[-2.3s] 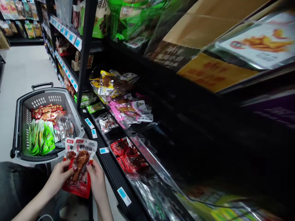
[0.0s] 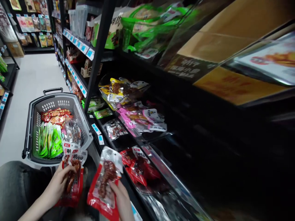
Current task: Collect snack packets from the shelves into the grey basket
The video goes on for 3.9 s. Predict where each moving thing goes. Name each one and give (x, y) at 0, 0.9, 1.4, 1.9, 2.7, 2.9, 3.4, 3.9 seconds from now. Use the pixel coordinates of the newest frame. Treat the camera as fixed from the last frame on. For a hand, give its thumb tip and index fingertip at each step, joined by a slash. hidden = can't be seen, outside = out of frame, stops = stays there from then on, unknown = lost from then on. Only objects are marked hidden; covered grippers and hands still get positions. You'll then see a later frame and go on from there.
red and white duck snack packet: (74, 177) (81, 164) (74, 171) (70, 166) hidden hidden hidden hidden
red and white duck snack packet: (106, 182) (69, 175) (59, 178) (56, 172) (55, 171) hidden hidden hidden
red and white duck snack packet: hidden hidden (141, 164) (131, 176) (80, 177) (63, 178) (44, 143) hidden
left hand: (70, 173)/(75, 174) (67, 175)/(69, 161) (62, 179)/(63, 163) (60, 172)/(57, 159) (59, 169)/(57, 158) (53, 169)/(59, 162) (49, 144)/(47, 137) unknown
right hand: (110, 178)/(109, 175) (81, 189)/(74, 174) (138, 163)/(143, 165) (137, 177)/(133, 172) (86, 168)/(80, 165) (74, 173)/(71, 167) (78, 167)/(77, 159) (114, 174)/(111, 172)

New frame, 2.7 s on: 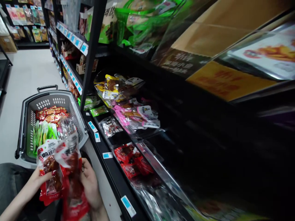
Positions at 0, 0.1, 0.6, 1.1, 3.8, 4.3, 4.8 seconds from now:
red and white duck snack packet: (73, 175) (57, 176) (38, 143) hidden (61, 134) stops
red and white duck snack packet: hidden hidden hidden hidden (52, 183) (56, 177) (59, 177)
left hand: (53, 168)/(52, 157) (46, 169)/(54, 161) (42, 144)/(41, 136) unknown
right hand: (79, 166)/(73, 163) (68, 171)/(65, 166) (72, 165)/(71, 157) (108, 170)/(106, 167) (127, 170)/(125, 173) (135, 151)/(134, 154) (139, 162)/(140, 163)

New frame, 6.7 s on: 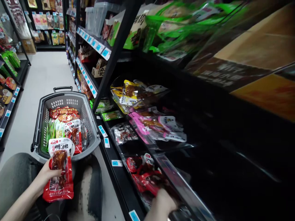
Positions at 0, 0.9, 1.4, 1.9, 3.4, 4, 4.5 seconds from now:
red and white duck snack packet: (157, 185) (100, 182) (66, 168) (53, 135) (64, 138) stops
red and white duck snack packet: hidden hidden hidden hidden hidden (99, 190) (93, 176)
left hand: (64, 171)/(61, 160) (63, 164)/(58, 151) (67, 172)/(61, 156) (53, 136)/(48, 126) (69, 179)/(74, 172) (91, 193)/(93, 193) (78, 205)/(85, 166)
right hand: (160, 177)/(160, 177) (95, 171)/(85, 168) (74, 178)/(71, 168) (86, 177)/(81, 174) unknown

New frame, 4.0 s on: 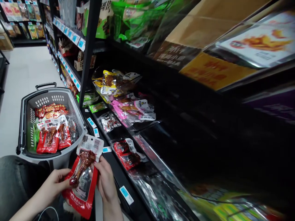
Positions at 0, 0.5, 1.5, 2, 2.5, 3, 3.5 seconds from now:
red and white duck snack packet: (84, 175) (79, 164) (49, 136) (51, 133) (55, 134) stops
red and white duck snack packet: hidden hidden hidden hidden (135, 155) (87, 168) (70, 160)
left hand: (77, 180)/(82, 179) (69, 193)/(74, 157) (50, 141)/(49, 136) (51, 144)/(49, 139) (50, 147)/(45, 147) (65, 166)/(69, 164) (65, 160)/(67, 151)
right hand: (93, 158)/(90, 152) (79, 171)/(83, 159) (110, 155)/(108, 153) unknown

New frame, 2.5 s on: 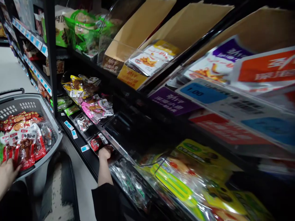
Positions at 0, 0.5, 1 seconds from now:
red and white duck snack packet: (106, 147) (64, 173) (44, 171)
left hand: (21, 163)/(14, 166) (39, 179)/(44, 175) (38, 173)/(41, 162)
right hand: (100, 140)/(103, 140) (69, 171)/(66, 162) (47, 171)/(46, 162)

